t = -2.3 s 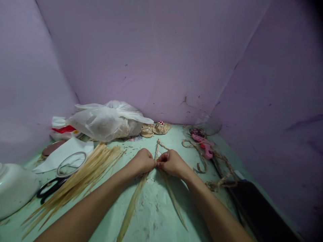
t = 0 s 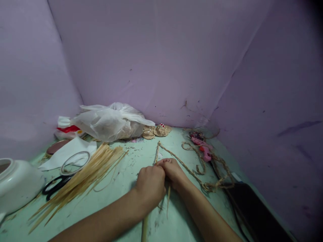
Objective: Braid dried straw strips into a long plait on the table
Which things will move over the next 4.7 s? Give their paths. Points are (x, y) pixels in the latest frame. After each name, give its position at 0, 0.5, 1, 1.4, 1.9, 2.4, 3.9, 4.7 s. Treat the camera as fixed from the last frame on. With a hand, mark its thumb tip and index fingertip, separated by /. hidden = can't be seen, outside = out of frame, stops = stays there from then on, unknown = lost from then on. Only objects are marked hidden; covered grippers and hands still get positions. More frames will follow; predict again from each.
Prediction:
dried straw strip: hidden hidden hidden hidden hidden hidden (105, 170) (132, 184)
right hand: (158, 168)/(156, 168) (157, 166)/(158, 169) (161, 166)/(159, 169) (163, 167)/(162, 169) (159, 177)/(156, 177) (160, 161)/(159, 166) (157, 167)/(159, 171) (157, 167)/(159, 172)

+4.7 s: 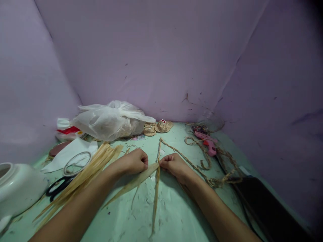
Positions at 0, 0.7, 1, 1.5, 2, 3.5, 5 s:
dried straw strip: (134, 183) (140, 178) (142, 179) (141, 196) (151, 201) (175, 206) hidden
left hand: (144, 168)/(145, 170) (155, 166)/(152, 170) (153, 168)/(155, 170) (157, 168)/(157, 168) (160, 166)/(160, 165) (161, 164)/(160, 168) (157, 168)/(155, 166)
right hand: (159, 164)/(162, 169) (160, 164)/(161, 168) (159, 164)/(161, 168) (159, 163)/(158, 167) (160, 163)/(159, 167) (159, 163)/(160, 170) (159, 175)/(158, 175)

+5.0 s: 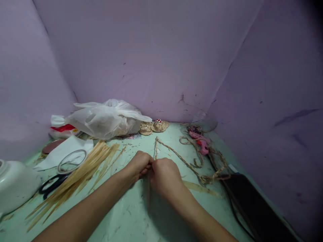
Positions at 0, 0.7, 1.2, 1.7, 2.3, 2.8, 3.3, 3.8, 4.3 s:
left hand: (152, 166)/(150, 164) (154, 164)/(153, 166) (150, 167)/(149, 171) (156, 177)/(154, 180) (154, 168)/(152, 170) (153, 168)/(151, 171) (153, 169)/(152, 169) (153, 168)/(151, 169) (151, 175)/(152, 178)
right hand: (154, 172)/(153, 173) (155, 163)/(154, 165) (154, 164)/(154, 165) (153, 167)/(154, 167) (157, 168)/(154, 169) (160, 174)/(158, 173) unknown

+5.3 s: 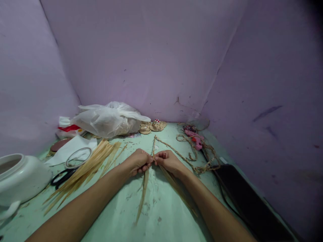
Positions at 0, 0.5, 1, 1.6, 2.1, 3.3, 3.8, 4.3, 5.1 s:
left hand: (155, 160)/(155, 164) (152, 165)/(151, 165) (151, 165)/(151, 165) (150, 164)/(149, 168) (155, 175)/(157, 172) (153, 162)/(155, 163) (150, 166)/(150, 167) (151, 166)/(151, 166) (151, 168)/(149, 170)
right hand: (154, 159)/(156, 165) (160, 162)/(158, 164) (151, 173)/(152, 174) (153, 163)/(156, 165) (155, 163)/(153, 163) (152, 161)/(153, 165) (159, 167)/(156, 166) (147, 181)/(146, 180) (154, 165)/(153, 166)

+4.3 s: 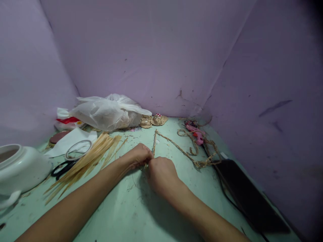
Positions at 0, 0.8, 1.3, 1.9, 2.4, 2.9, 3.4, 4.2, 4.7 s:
left hand: (152, 159)/(152, 160) (152, 161)/(149, 163) (161, 172)/(159, 172) (154, 159)/(152, 163) stops
right hand: (148, 173)/(146, 173) (155, 158)/(154, 159) (155, 161)/(152, 159) (155, 160)/(154, 163) (158, 163)/(158, 164) (147, 183)/(147, 182) (156, 160)/(155, 162) stops

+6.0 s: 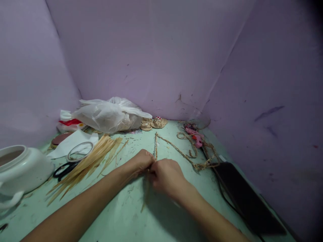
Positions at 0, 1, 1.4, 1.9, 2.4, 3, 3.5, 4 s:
left hand: (154, 165)/(153, 164) (160, 184)/(160, 181) (156, 160)/(157, 164) (155, 167)/(153, 168) (153, 166)/(153, 167) (156, 165)/(152, 167) (152, 170)/(152, 172) (151, 158)/(153, 159)
right hand: (153, 169)/(154, 171) (156, 165)/(154, 165) (154, 162)/(156, 164) (159, 165)/(156, 166) (154, 176)/(151, 177) (155, 162)/(155, 165) (154, 165)/(152, 166) (153, 165)/(153, 166)

